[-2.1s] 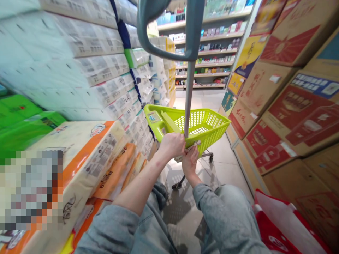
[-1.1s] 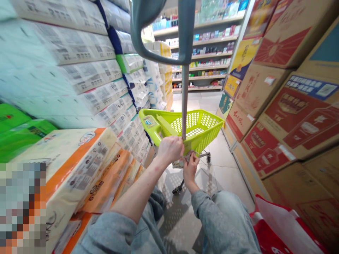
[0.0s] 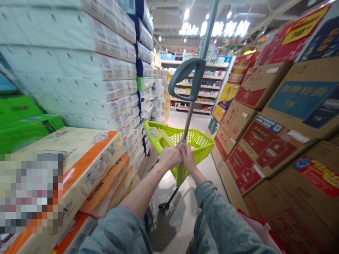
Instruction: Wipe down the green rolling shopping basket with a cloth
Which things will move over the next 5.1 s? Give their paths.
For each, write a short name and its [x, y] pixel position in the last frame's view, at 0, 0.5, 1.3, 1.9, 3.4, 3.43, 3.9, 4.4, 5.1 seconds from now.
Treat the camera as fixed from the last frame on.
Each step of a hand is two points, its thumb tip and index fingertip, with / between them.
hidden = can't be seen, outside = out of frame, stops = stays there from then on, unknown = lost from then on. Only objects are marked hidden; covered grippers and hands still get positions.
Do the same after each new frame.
green rolling shopping basket: [180, 145] [177, 144] [178, 148] [180, 151] [183, 152] [183, 152] [185, 150] [186, 148] [188, 151]
patterned white cloth: [181, 150] [175, 156] [177, 137] [186, 118] [193, 133] [193, 134] [192, 155] [197, 158] [203, 163]
left hand: [180, 152]/[177, 153] [175, 149]/[170, 155] [173, 148]/[167, 155] [174, 150]/[169, 158] [184, 156]/[177, 164] [184, 156]/[178, 164] [186, 158]/[182, 165] [193, 157]/[189, 163] [181, 143]/[182, 137]
right hand: [181, 146]/[179, 146] [176, 150]/[176, 152] [181, 128]/[179, 133] [190, 103]/[191, 106] [200, 118]/[198, 123] [200, 118]/[198, 123] [196, 143]/[194, 146] unknown

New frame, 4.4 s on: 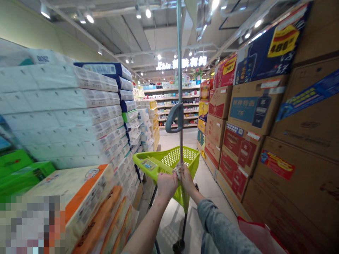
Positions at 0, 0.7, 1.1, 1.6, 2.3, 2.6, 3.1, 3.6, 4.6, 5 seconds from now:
patterned white cloth: [178, 173] [184, 176] [185, 171] [181, 174] [178, 173] [182, 176] [187, 172] [189, 172] [198, 168] [187, 167]
left hand: [175, 173]/[174, 180] [163, 163]/[164, 158] [160, 164]/[160, 161] [161, 165]/[161, 161] [167, 165]/[165, 163] [171, 166]/[167, 166] [171, 165]/[169, 168] [172, 166]/[169, 171] [175, 167]/[172, 171] [176, 167]/[174, 170]

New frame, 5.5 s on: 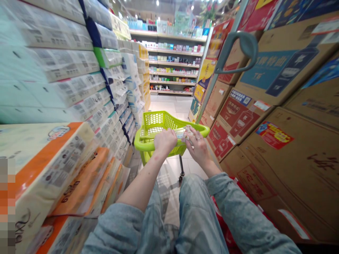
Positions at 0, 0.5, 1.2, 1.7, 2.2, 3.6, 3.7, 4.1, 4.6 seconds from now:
patterned white cloth: [186, 135] [188, 126] [189, 136] [181, 138] [186, 128] [179, 133] [179, 133] [176, 136] [180, 143]
left hand: [173, 130]/[170, 134] [174, 130]/[170, 134] [165, 131]/[160, 137] [163, 133]/[158, 140] [172, 135]/[167, 141] [162, 137]/[162, 142] [163, 136]/[162, 141] [166, 135]/[167, 142] [165, 132]/[169, 136]
right hand: [187, 140]/[184, 132] [190, 126]/[190, 133] [192, 138]/[188, 132] [179, 147]/[181, 136] [191, 131]/[185, 127] [177, 138]/[173, 139] [175, 139]/[173, 141] [174, 138]/[176, 142] [181, 149]/[178, 133]

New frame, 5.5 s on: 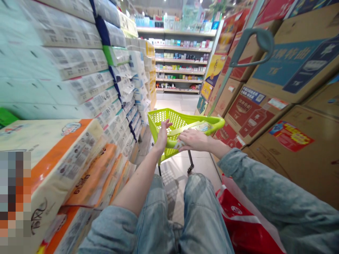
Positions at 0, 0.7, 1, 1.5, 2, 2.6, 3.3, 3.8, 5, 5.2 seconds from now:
green rolling shopping basket: [177, 130] [174, 130] [174, 131] [174, 132] [174, 132] [176, 133] [174, 134] [170, 135] [170, 139] [171, 139]
patterned white cloth: [180, 144] [172, 140] [178, 138] [186, 139] [185, 147] [194, 146] [211, 149] [201, 138] [197, 144] [206, 141]
left hand: [161, 121]/[170, 120] [164, 127]/[171, 133] [163, 129]/[167, 140] [171, 133]/[175, 142] [176, 134]/[179, 141] [185, 136]/[186, 141] [182, 136]/[186, 139] [178, 139]/[177, 141] [187, 145]/[185, 146] [187, 145]/[184, 146]
right hand: [178, 151]/[180, 142] [169, 140]/[178, 145] [175, 136]/[177, 138] [188, 135]/[185, 141] [185, 150]/[182, 139] [192, 148]/[191, 144] [198, 133]/[201, 140] [199, 136]/[201, 141] [200, 142]/[196, 141] [208, 132]/[203, 125]

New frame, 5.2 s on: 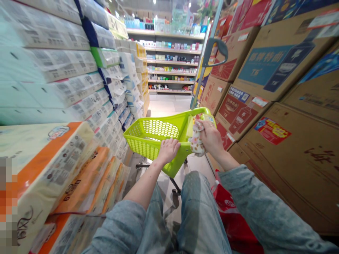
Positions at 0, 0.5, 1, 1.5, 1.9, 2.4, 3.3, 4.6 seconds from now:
patterned white cloth: [197, 139] [189, 143] [192, 137] [193, 150] [187, 139] [189, 138] [188, 124] [193, 124]
left hand: [179, 144]/[178, 145] [180, 144]/[178, 145] [179, 146]/[177, 147] [179, 146]/[178, 147] [179, 147]/[178, 147] [181, 144]/[178, 148] [183, 144]/[183, 150] [191, 142]/[188, 148]
right hand: [199, 130]/[194, 124] [189, 147]/[192, 144] [189, 128]/[191, 129] [186, 140]/[189, 144] [187, 136]/[188, 135] [188, 141]/[187, 139] [186, 124]/[187, 123] [190, 124]/[191, 124]

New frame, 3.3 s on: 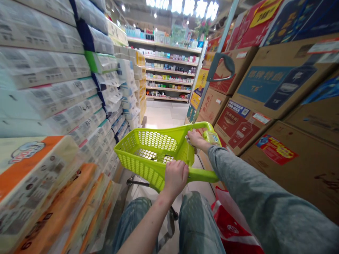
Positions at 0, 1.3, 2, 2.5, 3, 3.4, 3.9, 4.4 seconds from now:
patterned white cloth: [189, 138] [195, 138] [192, 157] [188, 142] [188, 140] [189, 138] [191, 157] [188, 153]
left hand: [186, 165]/[185, 171] [194, 161]/[190, 167] [187, 161]/[187, 168] [183, 160]/[183, 166] [185, 158]/[185, 165] [185, 155]/[185, 161] [184, 154]/[183, 159] [183, 151]/[182, 155]
right hand: [187, 139]/[188, 137] [192, 138]/[192, 138] [194, 156]/[191, 156] [189, 145]/[188, 144] unknown

